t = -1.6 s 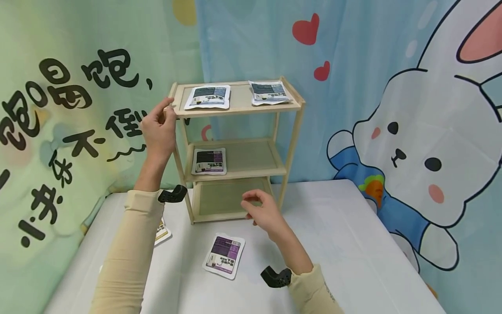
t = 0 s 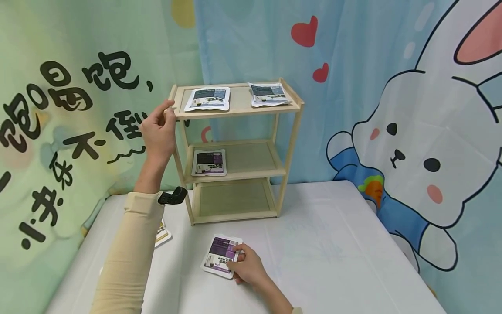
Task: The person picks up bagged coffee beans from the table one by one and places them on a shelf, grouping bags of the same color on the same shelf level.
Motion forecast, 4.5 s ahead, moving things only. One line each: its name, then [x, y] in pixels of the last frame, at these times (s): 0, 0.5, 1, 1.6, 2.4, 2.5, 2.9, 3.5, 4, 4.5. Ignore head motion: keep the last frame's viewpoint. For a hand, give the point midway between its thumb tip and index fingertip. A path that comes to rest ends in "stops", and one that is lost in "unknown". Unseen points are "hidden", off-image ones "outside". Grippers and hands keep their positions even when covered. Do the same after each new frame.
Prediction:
purple and white coffee bag: [222, 256] [222, 253] [227, 250] [231, 246] [242, 232] [244, 228] [252, 214] [259, 190] [262, 177] [262, 165]
right hand: [247, 251] [247, 248] [248, 247] [251, 241] [263, 228] [265, 225] [272, 213] [281, 189] [284, 176] [283, 164]

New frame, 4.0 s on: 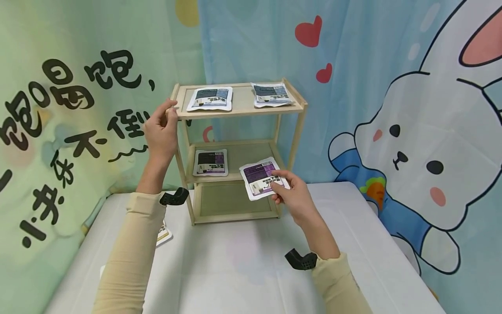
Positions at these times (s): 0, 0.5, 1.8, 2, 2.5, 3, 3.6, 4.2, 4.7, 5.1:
purple and white coffee bag: [264, 178] [264, 166] [261, 158] stops
right hand: [286, 177] [285, 165] [282, 155] [282, 155] [281, 155] [280, 157] [270, 158] [286, 107] [311, 91] [311, 97]

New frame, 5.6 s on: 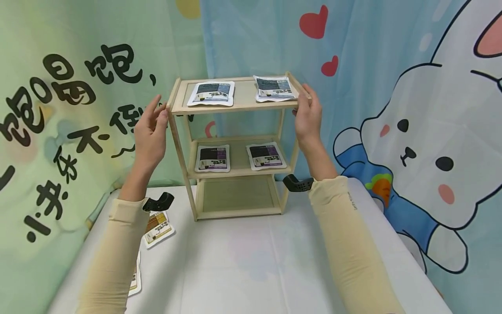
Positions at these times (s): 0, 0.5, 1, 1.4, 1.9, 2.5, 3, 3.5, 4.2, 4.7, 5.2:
yellow-brown and white coffee bag: [158, 228] [158, 228] [158, 228] [158, 228] [157, 225] [160, 224] [166, 228] [184, 233] [204, 225] [213, 220] [217, 209]
left hand: [186, 108] [169, 158] [171, 198] [171, 209] [177, 214] [183, 212] [188, 218] [204, 222] [227, 215] [236, 209] [239, 199]

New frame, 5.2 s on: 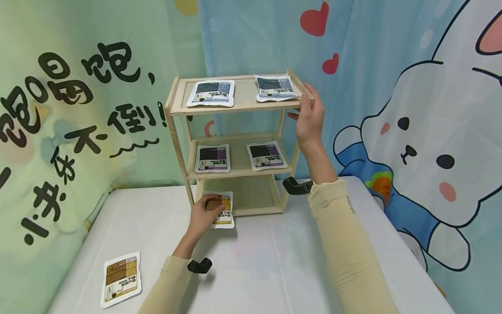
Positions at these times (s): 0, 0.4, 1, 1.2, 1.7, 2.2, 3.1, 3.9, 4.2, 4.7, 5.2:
yellow-brown and white coffee bag: [218, 210] [220, 203] stops
left hand: [240, 198] [241, 191] [239, 188] [239, 187] [240, 188] [239, 188] [239, 198] [180, 237] [156, 246] [147, 258] [153, 254]

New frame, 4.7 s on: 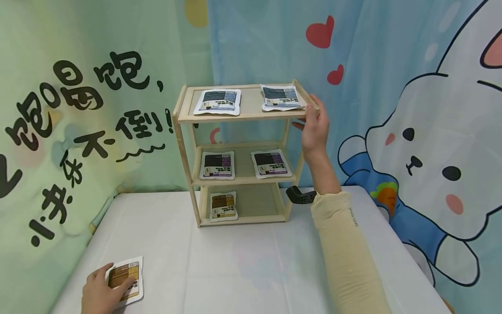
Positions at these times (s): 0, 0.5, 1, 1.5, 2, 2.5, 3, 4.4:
yellow-brown and white coffee bag: [124, 281] [127, 279] [140, 268] [166, 258] [196, 247] [225, 231] [243, 215] [259, 202]
left hand: [149, 263] [155, 259] [161, 249] [185, 239] [214, 229] [241, 216] [258, 202] [275, 190]

